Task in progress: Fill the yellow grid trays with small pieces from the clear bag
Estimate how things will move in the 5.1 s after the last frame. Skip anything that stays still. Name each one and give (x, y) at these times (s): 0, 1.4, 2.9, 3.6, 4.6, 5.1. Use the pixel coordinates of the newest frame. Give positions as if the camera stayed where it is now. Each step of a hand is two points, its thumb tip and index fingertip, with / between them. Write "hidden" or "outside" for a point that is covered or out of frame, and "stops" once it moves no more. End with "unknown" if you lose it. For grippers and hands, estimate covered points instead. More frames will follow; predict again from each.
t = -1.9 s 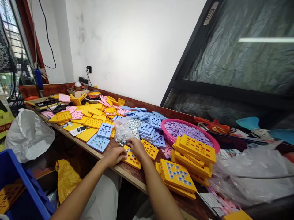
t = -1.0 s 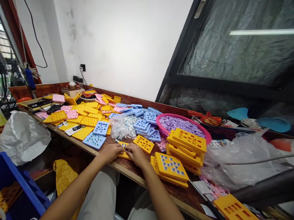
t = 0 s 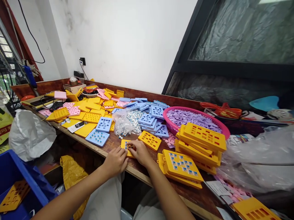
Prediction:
left hand: (128, 158)/(129, 156) (121, 136)/(122, 138) (135, 155)/(134, 155) (133, 155)/(131, 157) (124, 135)/(128, 135) (124, 137)/(126, 136)
right hand: (130, 148)/(126, 146) (129, 152)/(128, 153) (138, 153)/(135, 152) (134, 164)/(133, 158) (136, 138)/(135, 137) (137, 144)/(137, 144)

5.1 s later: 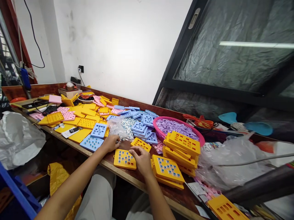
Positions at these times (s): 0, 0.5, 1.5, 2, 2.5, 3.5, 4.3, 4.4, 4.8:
yellow grid tray: (125, 159) (125, 159) (125, 159) (125, 159) (124, 159) (173, 170) (170, 168) stops
yellow grid tray: (141, 145) (141, 145) (141, 145) (141, 145) (141, 145) (141, 145) (133, 160) (132, 163) (125, 160)
left hand: (118, 143)/(120, 142) (128, 158)/(130, 158) (130, 163)/(131, 164) (130, 163)/(129, 165) (129, 172)/(131, 169) (174, 185)/(168, 160) (131, 165)/(129, 160) (128, 165)/(126, 157) (115, 148)/(115, 148)
right hand: (130, 149)/(130, 149) (134, 158)/(133, 159) (133, 163)/(130, 163) (131, 169)/(130, 166) (132, 172)/(132, 162) (181, 181)/(181, 173) (167, 196)/(173, 188) (149, 192)/(149, 180) (122, 157)/(126, 155)

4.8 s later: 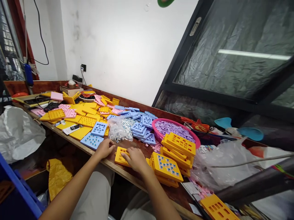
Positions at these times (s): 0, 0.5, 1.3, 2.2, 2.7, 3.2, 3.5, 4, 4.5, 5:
left hand: (115, 146)/(115, 146) (118, 142)/(120, 142) (122, 150)/(124, 150) (123, 150)/(125, 151) (124, 151)/(124, 153) (123, 152)/(123, 154) (126, 159)/(128, 160) (115, 141)/(117, 141) (116, 137)/(117, 134) (119, 143)/(120, 142)
right hand: (122, 154)/(125, 153) (125, 145)/(124, 140) (127, 142)/(123, 139) (127, 150)/(124, 148) (125, 152)/(125, 153) (125, 151)/(125, 153) (126, 154)/(125, 156) (123, 153)/(123, 156) (118, 139)/(117, 139) (128, 152)/(124, 151)

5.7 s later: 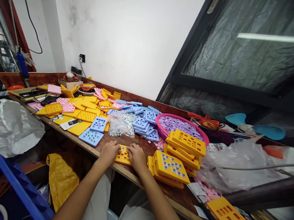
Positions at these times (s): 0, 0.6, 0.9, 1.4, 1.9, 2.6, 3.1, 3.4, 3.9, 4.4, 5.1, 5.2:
left hand: (120, 150)/(119, 151) (120, 150)/(119, 152) (120, 156)/(121, 156) (117, 142)/(119, 143) (116, 137)/(116, 136) (117, 139)/(118, 139) (120, 157)/(123, 154) (119, 156)/(123, 155) (119, 153)/(121, 157) (122, 159)/(123, 159) (119, 147)/(121, 147) (118, 138)/(120, 138)
right hand: (128, 150)/(126, 150) (126, 149)/(125, 147) (121, 137)/(120, 134) (124, 141)/(123, 140) (125, 140)/(123, 138) (133, 154)/(130, 154) (132, 155)/(129, 155) (132, 155)/(129, 155) (127, 160)/(127, 157) (124, 144)/(123, 143) (129, 150)/(128, 149) (129, 156)/(128, 155)

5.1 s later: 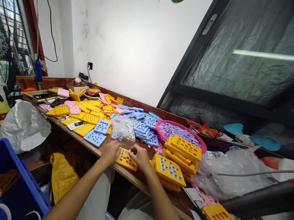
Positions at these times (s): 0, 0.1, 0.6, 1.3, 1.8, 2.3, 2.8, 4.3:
left hand: (121, 148)/(122, 148) (120, 140)/(122, 140) (121, 143)/(121, 142) (127, 160)/(123, 156) (126, 160)/(124, 156) (126, 159)/(123, 155) (124, 156)/(124, 157) (122, 130)/(120, 127)
right hand: (130, 151)/(129, 150) (130, 157)/(129, 156) (128, 156)/(126, 155) (129, 155)/(127, 156) (128, 156)/(127, 156) (127, 156)/(127, 158) (126, 144)/(125, 142) (126, 136)/(128, 130)

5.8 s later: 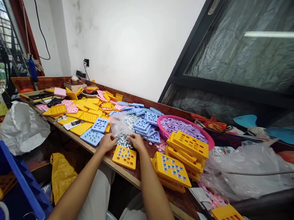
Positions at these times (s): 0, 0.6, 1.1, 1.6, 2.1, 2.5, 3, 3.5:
left hand: (117, 139)/(115, 138) (119, 142)/(120, 143) (118, 143)/(120, 142) (113, 143)/(116, 139) (115, 140)/(118, 139) (116, 138)/(119, 138) (119, 157)/(120, 158) (119, 157)/(120, 158)

